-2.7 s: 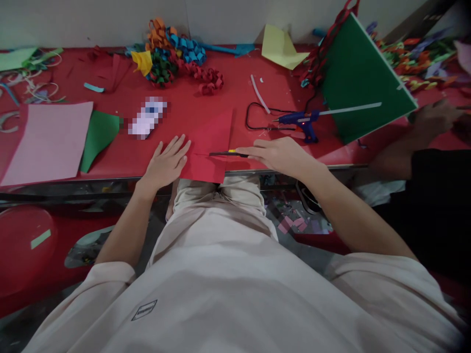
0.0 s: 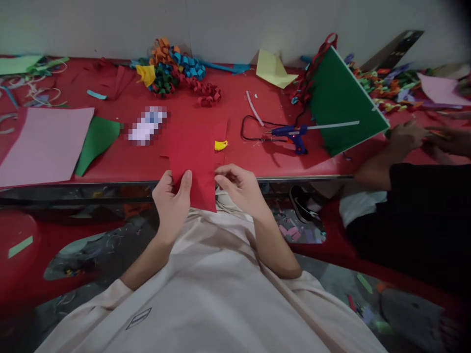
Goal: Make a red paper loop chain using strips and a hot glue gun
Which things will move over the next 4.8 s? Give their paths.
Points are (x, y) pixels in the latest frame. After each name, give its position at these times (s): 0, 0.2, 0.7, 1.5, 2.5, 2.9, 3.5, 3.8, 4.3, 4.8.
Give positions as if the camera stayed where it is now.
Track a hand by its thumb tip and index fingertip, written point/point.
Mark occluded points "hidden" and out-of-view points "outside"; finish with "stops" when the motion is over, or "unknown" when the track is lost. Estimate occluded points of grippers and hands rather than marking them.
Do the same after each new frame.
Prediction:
red paper piece: (194, 174) (197, 179) (202, 174) (212, 177) outside (213, 16) (213, 39) (212, 35) (210, 28) (210, 28)
left hand: (189, 171)/(187, 180) (190, 172)/(187, 182) (196, 174)/(196, 185) (183, 174)/(200, 170) outside outside (206, 19)/(197, 39) (203, 25)/(195, 2) (204, 18)/(193, 3) (200, 9)/(194, 4)
right hand: (218, 177)/(216, 177) (216, 178)/(218, 183) (258, 189)/(250, 184) (242, 176)/(226, 168) outside (229, 10)/(226, 13) (222, 34)/(228, 45) (221, 30)/(226, 38) (217, 19)/(223, 15) (223, 14)/(228, 1)

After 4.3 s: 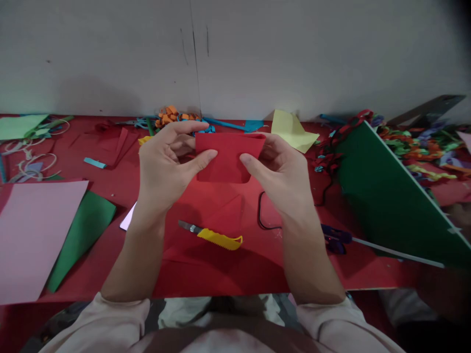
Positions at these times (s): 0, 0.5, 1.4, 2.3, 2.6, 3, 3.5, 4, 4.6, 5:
yellow utility knife: (212, 236) (212, 236) (212, 236) (212, 236) (205, 235) (209, 227) (242, 262) (246, 255) (236, 240) (232, 244)
red paper piece: (228, 157) (228, 158) (236, 194) (201, 316) (196, 276) (186, 270) (198, 278) (205, 273) (204, 270) (204, 269)
left hand: (221, 151)/(206, 126) (216, 144)/(207, 129) (239, 179)/(232, 181) (184, 317)/(177, 277) (194, 308)/(199, 285) (166, 289)/(166, 280) (182, 288)/(189, 280) (212, 279)/(222, 253) (210, 279)/(218, 252) (209, 279)/(217, 252)
right hand: (240, 155)/(245, 137) (249, 151)/(253, 124) (248, 186)/(245, 187) (220, 299)/(218, 291) (208, 257)/(212, 246) (221, 244)/(221, 228) (264, 275)/(255, 261) (252, 270)/(251, 254) (242, 248)/(239, 236) (238, 254)/(238, 240)

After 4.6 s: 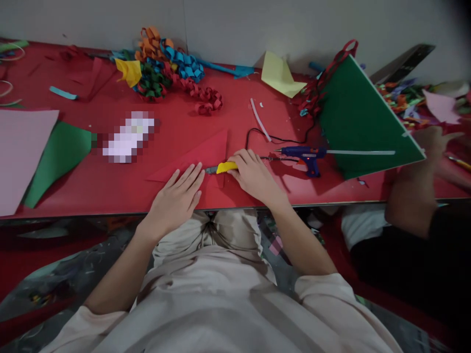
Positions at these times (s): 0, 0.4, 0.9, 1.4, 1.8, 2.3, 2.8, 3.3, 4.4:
yellow utility knife: (224, 168) (219, 172) (214, 168) (213, 166) (212, 166) (206, 145) (210, 148) stops
red paper piece: (193, 186) (193, 186) (189, 186) (188, 184) (188, 184) (186, 182) (179, 178) (183, 157) (203, 147)
left hand: (198, 194)/(207, 172) (198, 194)/(206, 172) (191, 194)/(201, 175) (191, 189)/(198, 169) (190, 185)/(194, 162) (192, 187)/(195, 162) (170, 200)/(177, 191) (166, 155)/(165, 150) (200, 136)/(201, 136)
right hand: (229, 170)/(227, 162) (225, 176)/(225, 166) (220, 171)/(220, 162) (218, 171)/(217, 161) (218, 171)/(218, 162) (211, 153)/(214, 147) (199, 183)/(193, 183) (202, 151)/(200, 148) (209, 140)/(206, 137)

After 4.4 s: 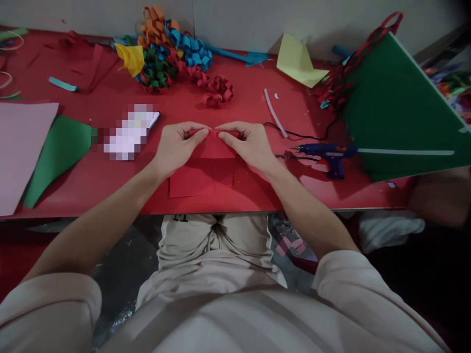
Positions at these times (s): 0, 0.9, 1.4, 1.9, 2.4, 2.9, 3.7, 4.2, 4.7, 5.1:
red paper piece: (212, 143) (214, 135) (217, 137) (212, 130) (213, 131) (212, 130) (210, 129) (211, 131) (211, 136) (212, 138)
left hand: (209, 130)/(210, 131) (172, 106)/(181, 115) (215, 145)/(210, 138) (208, 127)/(196, 115) (207, 130)/(198, 121) (208, 130)/(200, 131) (211, 134)/(202, 131) (212, 132)/(206, 132) (202, 126)/(205, 132) (211, 138)/(206, 131)
right hand: (220, 135)/(216, 132) (231, 124)/(227, 127) (227, 129)/(223, 130) (215, 144)/(214, 125) (219, 133)/(216, 123) (219, 136)/(218, 126) (218, 134)/(220, 135) (224, 126)/(224, 133) (225, 133)/(216, 135) (218, 139)/(216, 135)

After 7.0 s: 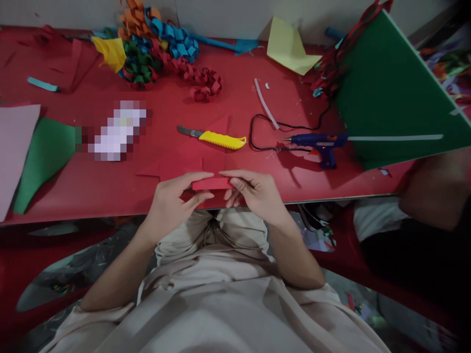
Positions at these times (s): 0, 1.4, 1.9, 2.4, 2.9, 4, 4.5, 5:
red paper piece: (212, 183) (221, 184) (218, 185) (223, 182) (221, 181) (221, 179) (221, 178) (224, 181)
left hand: (215, 194)/(212, 177) (219, 178)/(218, 176) (213, 175)/(218, 172) (218, 190)/(220, 186) (219, 182)/(214, 172) (218, 177)/(216, 174) (222, 179)/(214, 172) (222, 177)/(220, 174)
right hand: (229, 179)/(217, 174) (231, 179)/(224, 176) (231, 181)/(224, 182) (234, 181)/(224, 173) (232, 187)/(226, 183) (229, 182)/(226, 173) (231, 181)/(226, 171) (230, 178)/(228, 175)

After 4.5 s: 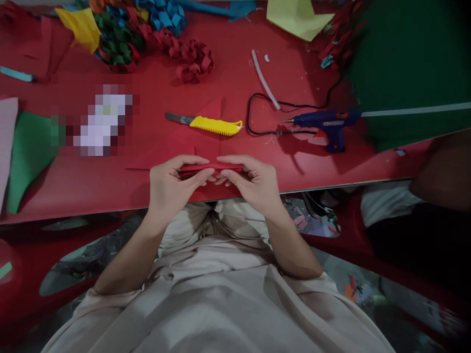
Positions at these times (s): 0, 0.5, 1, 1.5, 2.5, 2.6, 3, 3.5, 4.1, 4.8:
red paper piece: (212, 168) (215, 171) (214, 171) (210, 172) (205, 179) (205, 178) (207, 176) (205, 180) (208, 191) (212, 170)
left hand: (213, 169)/(205, 162) (212, 167)/(211, 164) (212, 170)/(209, 163) (201, 165)/(208, 166) (197, 180)/(200, 171) (201, 180)/(201, 176) (195, 174)/(202, 170) (203, 187)/(203, 172) (196, 190)/(205, 188) (215, 162)/(208, 141)
right hand: (222, 171)/(217, 160) (221, 167)/(220, 165) (220, 172)/(216, 166) (222, 173)/(212, 166) (222, 174)/(211, 177) (213, 180)/(209, 178) (214, 183)/(211, 174) (225, 176)/(219, 178) (214, 186)/(211, 187) (219, 189)/(221, 183)

